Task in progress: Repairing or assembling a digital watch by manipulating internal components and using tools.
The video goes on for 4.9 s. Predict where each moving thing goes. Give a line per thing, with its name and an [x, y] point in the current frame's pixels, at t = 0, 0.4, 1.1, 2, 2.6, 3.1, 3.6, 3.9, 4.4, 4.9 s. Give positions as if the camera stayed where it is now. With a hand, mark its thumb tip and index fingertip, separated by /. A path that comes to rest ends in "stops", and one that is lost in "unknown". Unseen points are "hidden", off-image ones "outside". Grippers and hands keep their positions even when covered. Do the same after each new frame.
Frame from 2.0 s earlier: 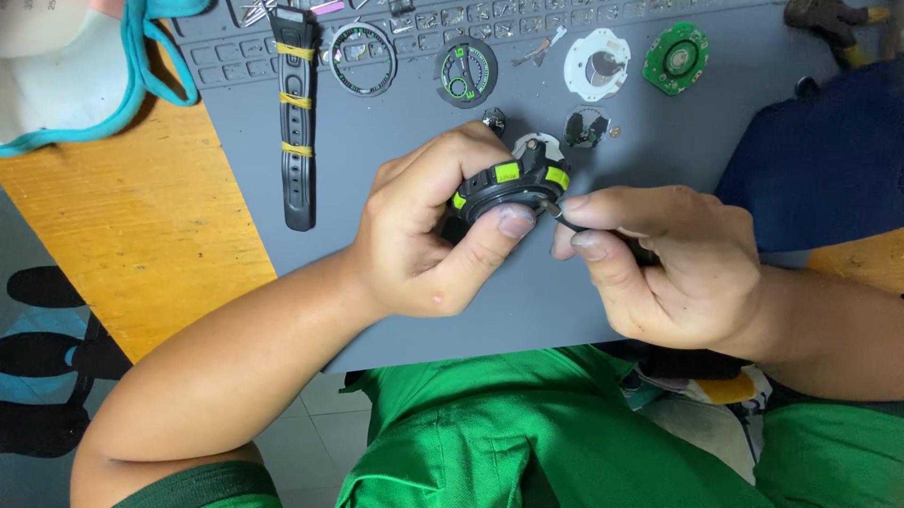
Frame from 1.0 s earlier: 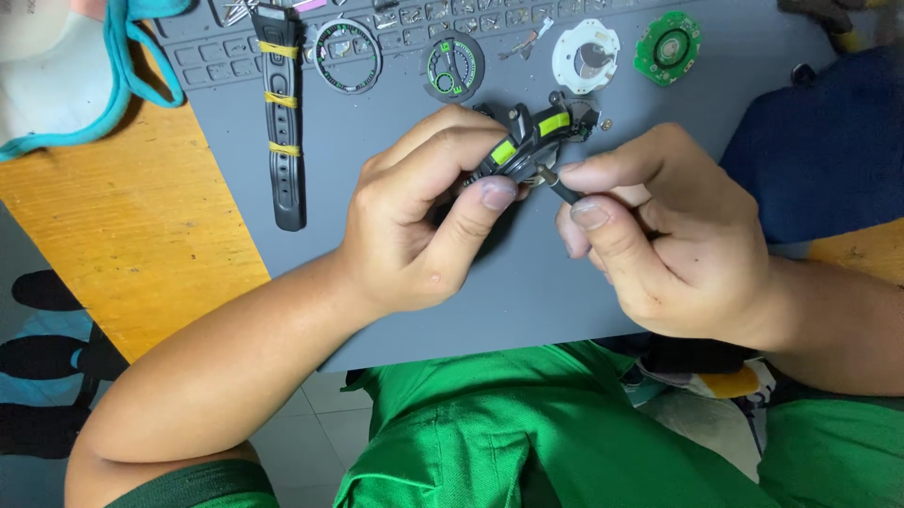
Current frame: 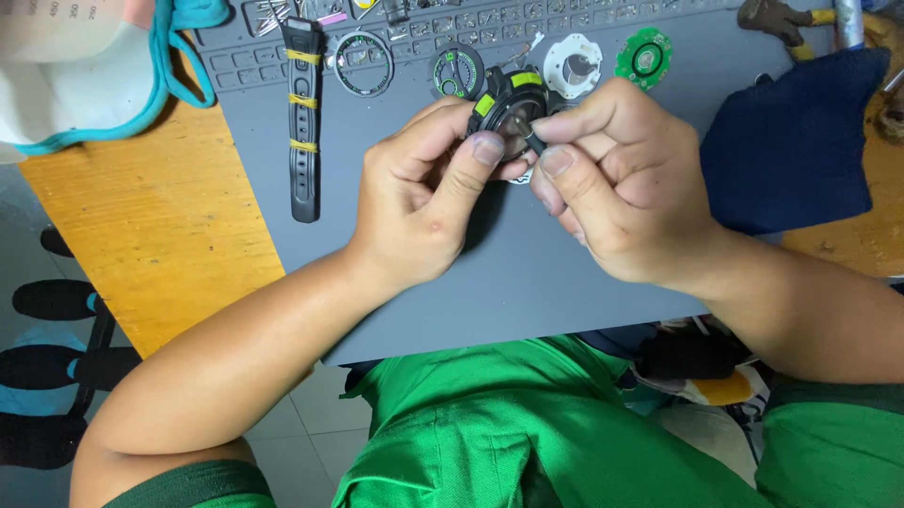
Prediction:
black watch case with lime green accents: [508, 110] [520, 144] [493, 120] [488, 114] [481, 96] [513, 128] [492, 120] [477, 114] stops
black pry tool with metal tips: [537, 144] [552, 132] [540, 135] [557, 145] [568, 160] [616, 174] [583, 141] [590, 175] stops
left hand: [493, 138]/[513, 153] [505, 150]/[515, 158] [463, 131]/[499, 118] [465, 139]/[489, 128] [476, 137]/[465, 40] [500, 164]/[481, 68] [494, 149]/[474, 71] [491, 139]/[494, 76] stops
right hand: [553, 154]/[556, 136] [597, 145]/[599, 122] [559, 143]/[559, 124] [577, 148]/[588, 118] [580, 154]/[571, 152] [567, 173]/[595, 144] [585, 161]/[590, 117] [550, 168]/[546, 120] [555, 155]/[552, 113] [556, 158]/[547, 119]

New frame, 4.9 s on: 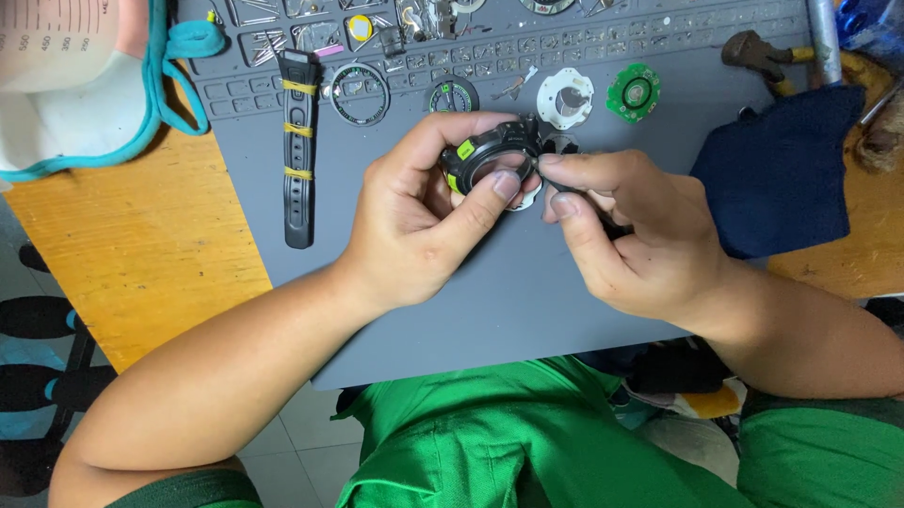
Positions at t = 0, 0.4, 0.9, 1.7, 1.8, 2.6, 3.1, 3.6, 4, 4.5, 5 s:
black watch case with lime green accents: [493, 158] [495, 158] [493, 162] [494, 171] [494, 171] [494, 171] [494, 173] [497, 167] [504, 177] [490, 187] [499, 204]
black pry tool with metal tips: [602, 217] [605, 218] [598, 222] [593, 228] [593, 228] [591, 232] [588, 234] [586, 230] [591, 235] [665, 239] [716, 264]
left hand: [511, 182]/[507, 129] [512, 181]/[513, 129] [512, 179]/[500, 151] [522, 175]/[491, 177] [520, 176]/[489, 178] [518, 179]/[490, 177] [515, 179]/[484, 182] [521, 175]/[484, 179] [532, 187]/[496, 187] [486, 195]/[470, 191] [490, 204]/[486, 203]
right hand: [566, 200]/[559, 166] [570, 202]/[563, 167] [564, 204]/[554, 173] [562, 209]/[553, 176] [563, 208]/[552, 178] [561, 211]/[548, 180] [553, 208]/[543, 179] [555, 202]/[543, 177] [560, 203]/[550, 181] [675, 200]/[655, 186] [662, 237]/[627, 205]

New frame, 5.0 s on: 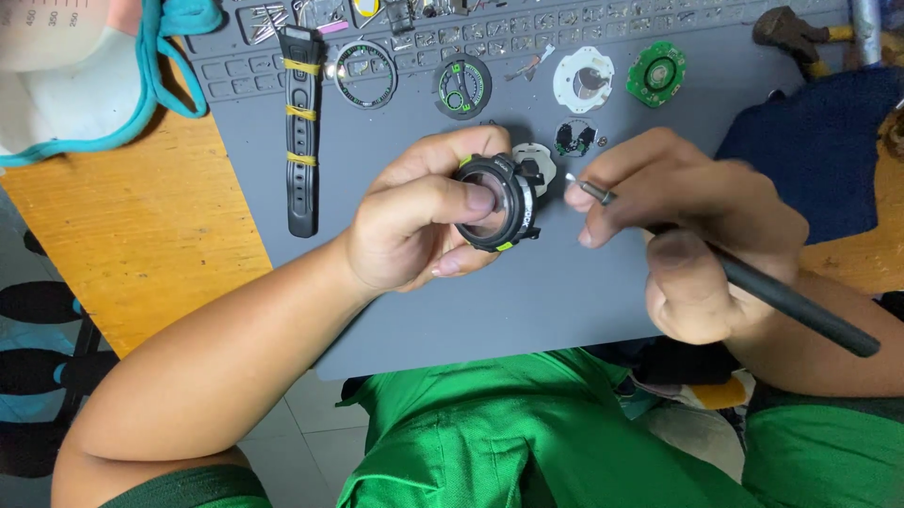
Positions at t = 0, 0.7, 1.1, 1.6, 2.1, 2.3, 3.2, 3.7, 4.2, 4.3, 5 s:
black watch case with lime green accents: [496, 202] [507, 200] [508, 196] [511, 198] [506, 202] [503, 201] [507, 205] [507, 203] [513, 212] [515, 212] [513, 220]
black pry tool with metal tips: [727, 267] [725, 264] [725, 261] [736, 239] [730, 243] [724, 246] [743, 247] [739, 245] [756, 192] [757, 185] [757, 241]
left hand: [487, 203]/[483, 200] [518, 202]/[513, 205] [525, 201]/[520, 203] [531, 200]/[505, 207] [526, 205]/[497, 212] [524, 198]/[500, 209] [527, 206]/[509, 214] [528, 206]/[509, 210] [537, 217]/[513, 222] [539, 218]/[511, 224] [531, 228]/[502, 231]
right hand: [670, 238]/[633, 202] [609, 247]/[597, 202] [607, 226]/[597, 197] [608, 195]/[591, 201] [607, 203]/[578, 204] [602, 204]/[576, 206] [625, 214]/[590, 200] [621, 205]/[589, 194] [638, 175]/[594, 186] [637, 166]/[595, 184] [621, 211]/[586, 220]

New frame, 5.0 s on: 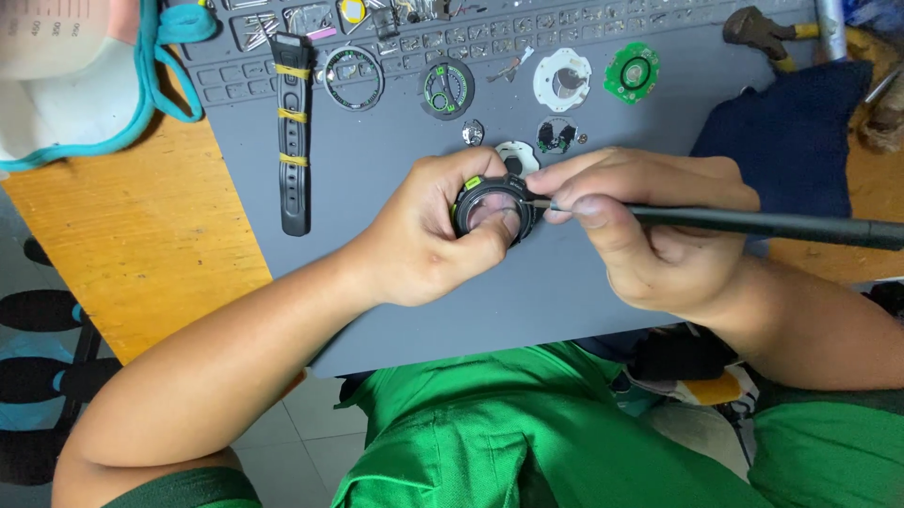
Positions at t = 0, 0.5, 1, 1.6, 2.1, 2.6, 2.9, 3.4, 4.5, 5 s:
black watch case with lime green accents: [494, 210] [490, 205] [485, 204] [488, 202] [496, 205] [487, 192] [482, 187] [486, 188] stops
black pry tool with metal tips: [720, 219] [704, 247] [675, 272] [679, 277] [721, 189] [684, 239] [646, 258] [659, 255] [599, 279] [617, 279]
left hand: [512, 218]/[483, 221] [508, 212]/[483, 218] [502, 209]/[479, 216] [507, 209]/[485, 214] [517, 213]/[488, 218] [507, 195]/[476, 205] [504, 187]/[480, 196] [505, 190]/[486, 199] [514, 187]/[488, 193] [512, 184]/[488, 197]
right hand: [591, 194]/[562, 207] [580, 210]/[555, 214] [563, 225]/[549, 215] [569, 224]/[551, 214] [595, 176]/[564, 188] [568, 201]/[549, 199] [551, 211]/[540, 201] [566, 220]/[560, 193] [543, 231]/[543, 214] [561, 233]/[557, 213]

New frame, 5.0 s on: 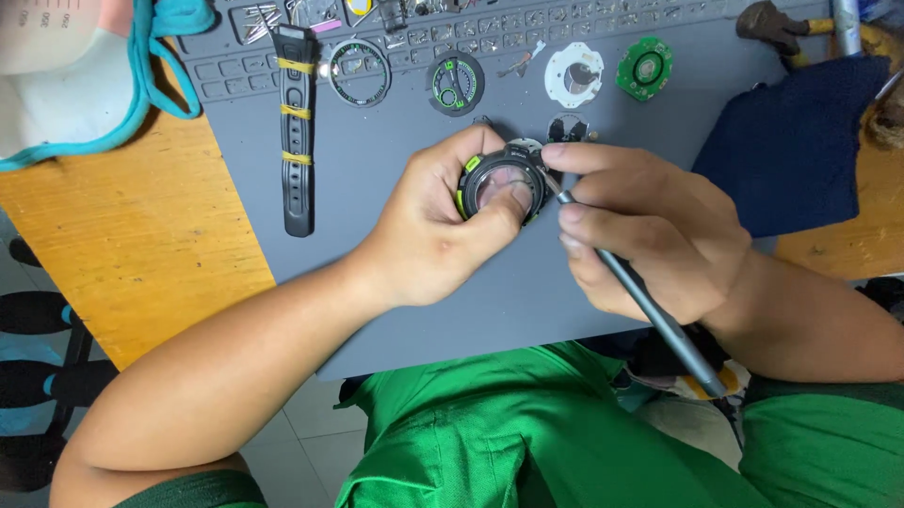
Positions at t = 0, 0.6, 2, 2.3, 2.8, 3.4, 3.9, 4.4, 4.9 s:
black watch case with lime green accents: [503, 186] [501, 194] [510, 203] [508, 203] [512, 199] [526, 206] stops
black pry tool with metal tips: [631, 286] [635, 288] [641, 303] [633, 302] [685, 271] [720, 296] stops
left hand: [524, 188]/[500, 201] [523, 196]/[497, 206] [541, 208]/[496, 214] [539, 209]/[494, 213] [516, 212]/[503, 213] [548, 225]/[528, 209] [551, 229]/[533, 215] [549, 226]/[529, 212] [546, 224]/[528, 206]
right hand: [574, 238]/[572, 219] [575, 243]/[566, 226] [577, 243]/[569, 236] [574, 244]/[568, 236] [623, 266]/[613, 229] [642, 280]/[633, 265] [624, 265]/[615, 245] [631, 271]/[616, 245] [623, 269]/[610, 238]

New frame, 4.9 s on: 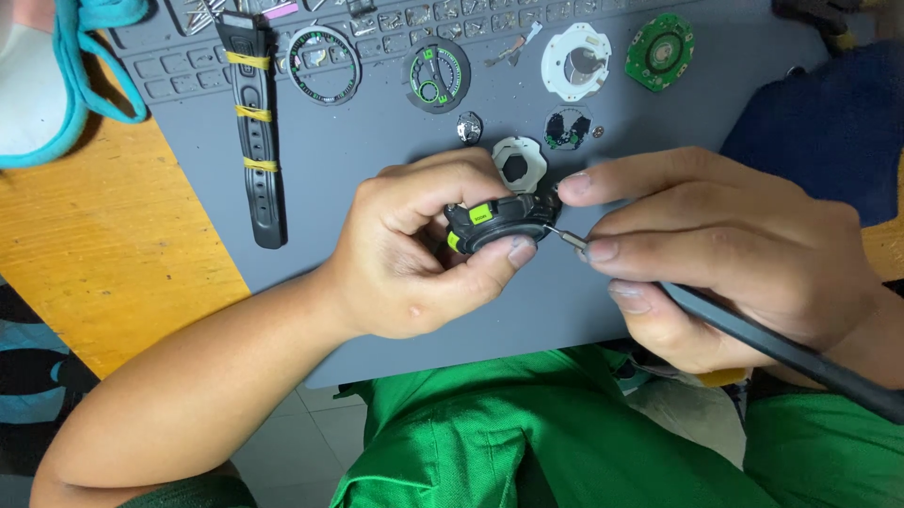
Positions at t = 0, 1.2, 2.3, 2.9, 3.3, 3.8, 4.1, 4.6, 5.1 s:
black watch case with lime green accents: [501, 222] [513, 227] [511, 226] [510, 221] [493, 187] [508, 227] [513, 233] [516, 234] [498, 189]
black pry tool with metal tips: [726, 322] [754, 269] [755, 286] [748, 295] [748, 328] [708, 311] [691, 339] [683, 341] [703, 276]
left hand: [528, 243]/[506, 221] [539, 253]/[522, 231] [536, 253]/[522, 233] [534, 245]/[516, 226] [519, 223]/[499, 209] [525, 257]/[526, 223] [527, 261]/[531, 232] [523, 262]/[526, 236] [491, 210]/[513, 156]
right hand: [617, 290]/[602, 255] [629, 247]/[613, 249] [626, 257]/[611, 259] [622, 255]/[600, 258] [578, 305]/[567, 299] [593, 271]/[633, 255] [590, 282]/[629, 264] [574, 296]/[607, 274] [755, 267]/[682, 227]

